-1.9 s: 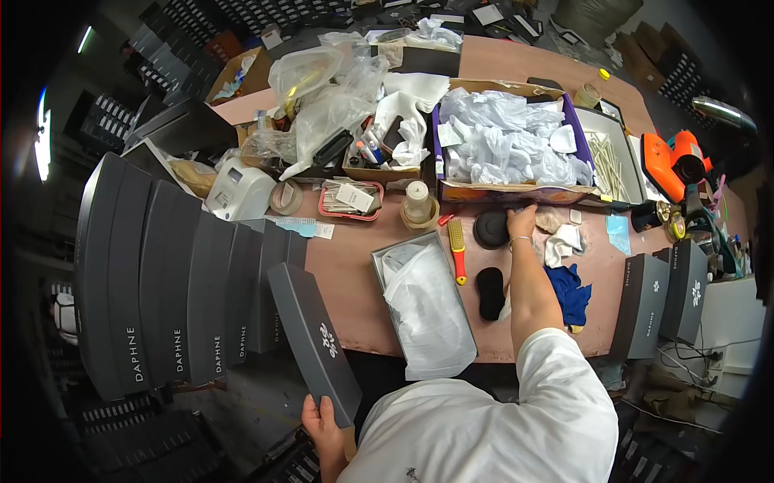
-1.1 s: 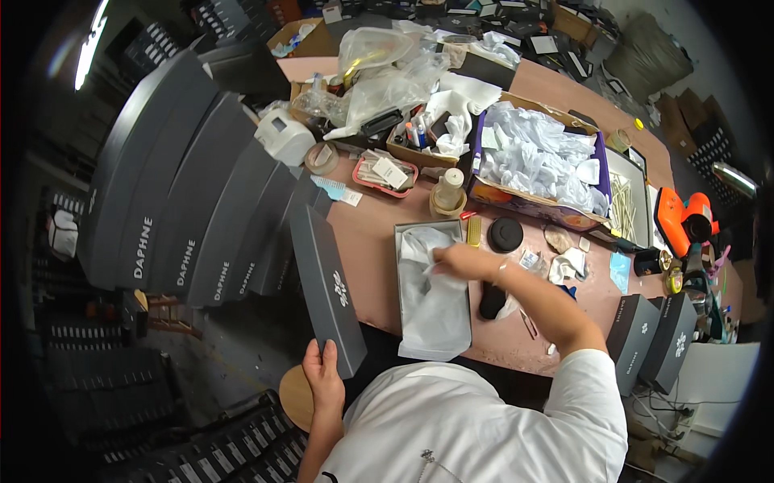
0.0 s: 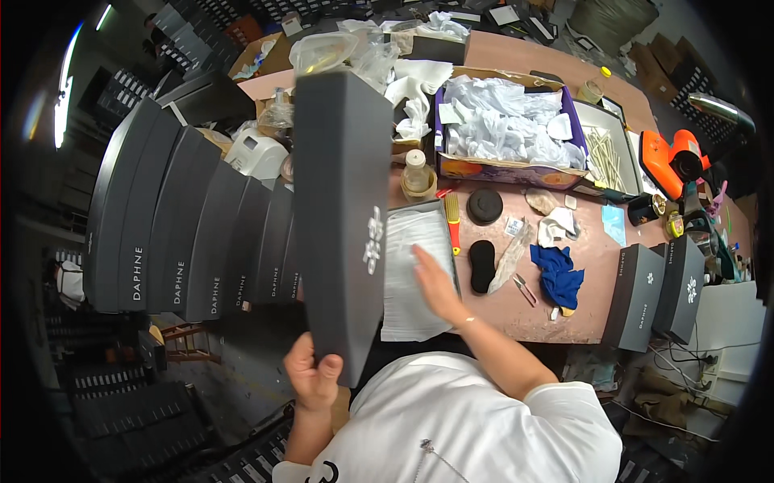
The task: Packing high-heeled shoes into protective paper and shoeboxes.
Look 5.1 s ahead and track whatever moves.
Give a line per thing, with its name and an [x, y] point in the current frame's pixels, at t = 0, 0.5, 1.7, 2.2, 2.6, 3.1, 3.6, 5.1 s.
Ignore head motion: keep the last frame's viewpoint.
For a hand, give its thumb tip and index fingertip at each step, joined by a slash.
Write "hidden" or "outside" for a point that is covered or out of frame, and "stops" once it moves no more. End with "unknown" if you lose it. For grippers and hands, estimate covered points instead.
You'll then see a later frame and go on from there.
dark gray shoebox lid: [342, 223] [409, 258] [404, 292] [514, 321] [668, 309] [668, 305] [679, 305] hidden
gray shoebox base: [420, 268] [417, 282] [389, 288] [487, 312] [627, 301] [627, 301] [635, 300] hidden
left hand: [333, 360]/[333, 328] [386, 301]/[382, 304] [365, 281]/[373, 284] [450, 319]/[463, 306] [627, 295]/[615, 282] [616, 316]/[602, 322] [615, 315]/[616, 320] [360, 358]/[368, 347]
right hand: [408, 275]/[412, 247] [434, 265]/[451, 244] [414, 274]/[424, 279] [520, 328]/[532, 291] [657, 349]/[659, 347] [659, 334]/[658, 332] [663, 332]/[663, 326] [165, 278]/[113, 311]

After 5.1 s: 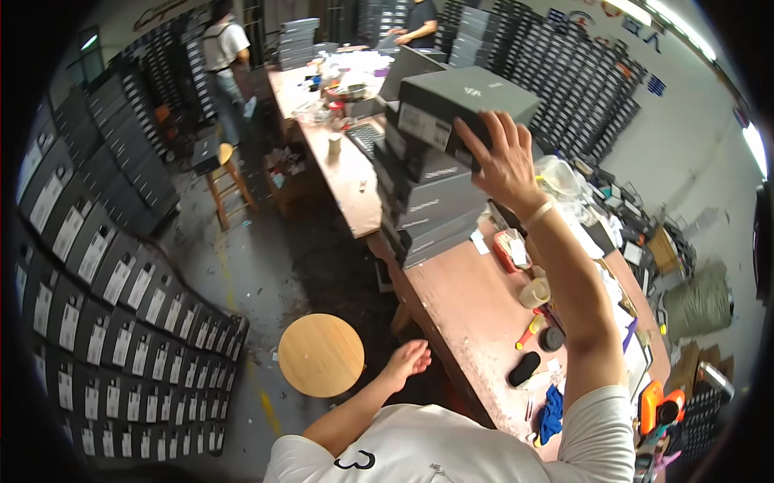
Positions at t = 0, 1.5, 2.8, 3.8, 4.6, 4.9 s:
dark gray shoebox lid: [469, 97] [485, 276] [478, 267] stops
gray shoebox base: [450, 130] [493, 327] [513, 314] stops
cream high-heeled shoe with pearl strap: hidden hidden [586, 252] [560, 268] [547, 263] [543, 260]
translucent white shoe bag: hidden [503, 321] [493, 306] [531, 241] stops
left hand: [421, 344]/[425, 344] [467, 307]/[478, 274] [463, 313]/[463, 315] [463, 297]/[466, 317] [466, 309]/[470, 326] [468, 310]/[471, 327]
right hand: [481, 167]/[457, 123] [438, 339]/[460, 318] [525, 323]/[529, 305] [465, 312]/[476, 303] [498, 330]/[502, 319] [496, 326]/[502, 313]

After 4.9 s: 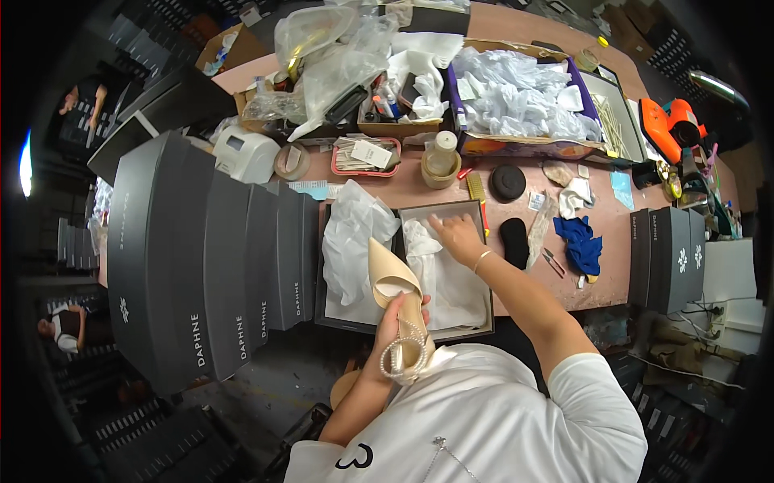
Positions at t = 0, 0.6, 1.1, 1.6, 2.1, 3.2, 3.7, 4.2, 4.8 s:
cream high-heeled shoe with pearl strap: [399, 305] [434, 305] [414, 311] [423, 301] [408, 301] [344, 258] stops
cream high-heeled shoe with pearl strap: hidden hidden hidden hidden hidden [456, 278] [488, 268] [426, 287] [440, 312]
translucent white shoe bag: [426, 256] [426, 256] [426, 256] [426, 256] [426, 256] [398, 281] [449, 264] stops
crumpled paper stuffing wad: [444, 232] [456, 246] [450, 235] [416, 277] [403, 275] hidden hidden hidden hidden
crumpled paper stuffing wad: hidden hidden hidden hidden hidden hidden [472, 238] [459, 276] hidden
left hand: [402, 293]/[424, 298] [414, 284]/[437, 279] [397, 292]/[425, 296] [403, 279]/[432, 278] [401, 282]/[416, 288] [327, 253]/[347, 238] [446, 269]/[468, 257] [393, 277]/[427, 279] [416, 293]/[437, 292]
right hand: [444, 236]/[434, 217] [441, 291]/[435, 273] [455, 253]/[445, 234] [426, 294]/[431, 284] [423, 290]/[432, 238] [477, 298]/[476, 274] [487, 323]/[510, 287] [449, 286]/[453, 256] [449, 308]/[447, 299]

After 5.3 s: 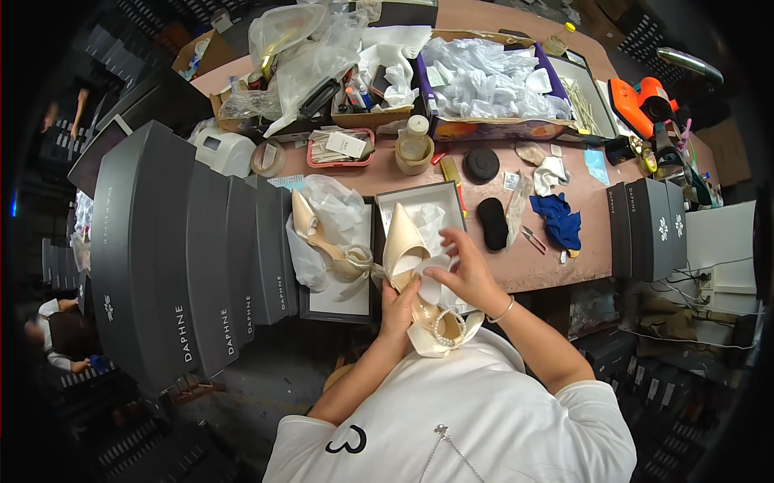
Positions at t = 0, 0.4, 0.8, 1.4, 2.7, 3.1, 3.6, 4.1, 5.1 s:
cream high-heeled shoe with pearl strap: [416, 278] [420, 286] [398, 293] [417, 285] [398, 244] [435, 268] stops
crumpled paper stuffing wad: hidden hidden hidden [417, 288] [396, 216] [436, 256] stops
left hand: [417, 274]/[408, 262] [403, 274]/[412, 267] [377, 284]/[398, 284] [403, 274]/[403, 268] [385, 227]/[415, 230] [430, 291]/[430, 281] [437, 318]/[439, 305] [452, 323]/[449, 312] [454, 323]/[448, 315]
right hand: [432, 273]/[436, 254] [422, 268]/[408, 242] [448, 254]/[445, 245] [434, 286]/[417, 264] [464, 310]/[458, 270] [464, 299]/[464, 295] [465, 283]/[469, 275] [463, 319]/[471, 306] [467, 316]/[469, 314]

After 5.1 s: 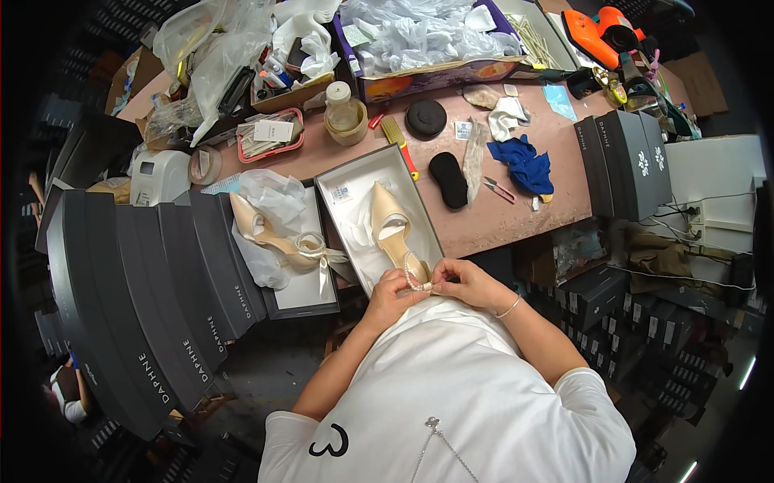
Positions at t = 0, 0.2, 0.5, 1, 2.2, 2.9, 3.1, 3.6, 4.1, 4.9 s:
left hand: [425, 297]/[417, 288] [422, 297]/[414, 290] [416, 296]/[412, 285] [392, 285]/[400, 283] [393, 280]/[392, 280] [393, 276]/[390, 276] [390, 283]/[388, 282] [378, 278]/[379, 284] [395, 257]/[390, 256] [401, 257]/[400, 252]
right hand: [436, 288]/[438, 285] [455, 272]/[457, 269] [467, 241]/[468, 239] [419, 245]/[416, 239] [430, 272]/[430, 265] [420, 295]/[418, 282] [419, 297]/[421, 285] [433, 267]/[433, 248] [417, 272]/[412, 254] [409, 257]/[406, 252]

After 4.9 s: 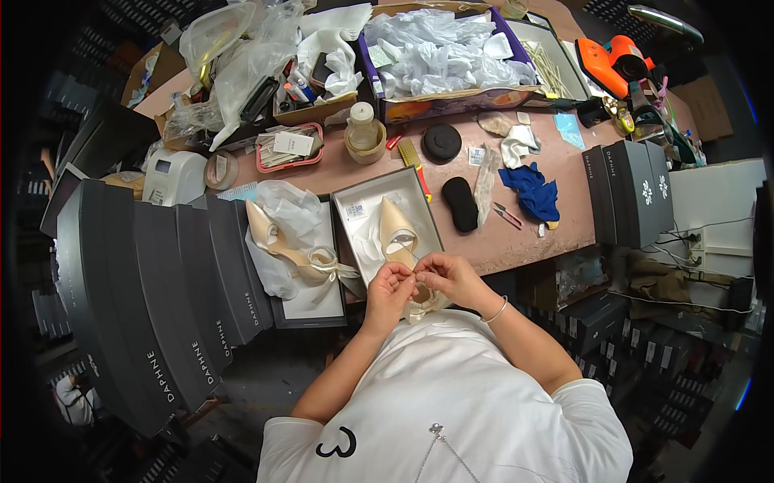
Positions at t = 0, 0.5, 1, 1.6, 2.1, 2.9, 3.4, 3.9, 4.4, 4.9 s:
left hand: [411, 276]/[411, 271] [410, 282]/[417, 283] [408, 282]/[418, 283] [416, 280]/[423, 277] [416, 280]/[427, 278] [415, 286]/[413, 283] [415, 289]/[412, 285] [415, 290]/[415, 284] [337, 273]/[321, 264] [296, 275]/[297, 260]
right hand: [419, 276]/[416, 272] [422, 280]/[420, 275] [421, 279]/[419, 276] [438, 273]/[428, 270] [437, 275]/[431, 273] [437, 280]/[432, 273] [434, 288]/[429, 280] [434, 289]/[427, 277] [440, 257]/[437, 238] [401, 301]/[393, 287]

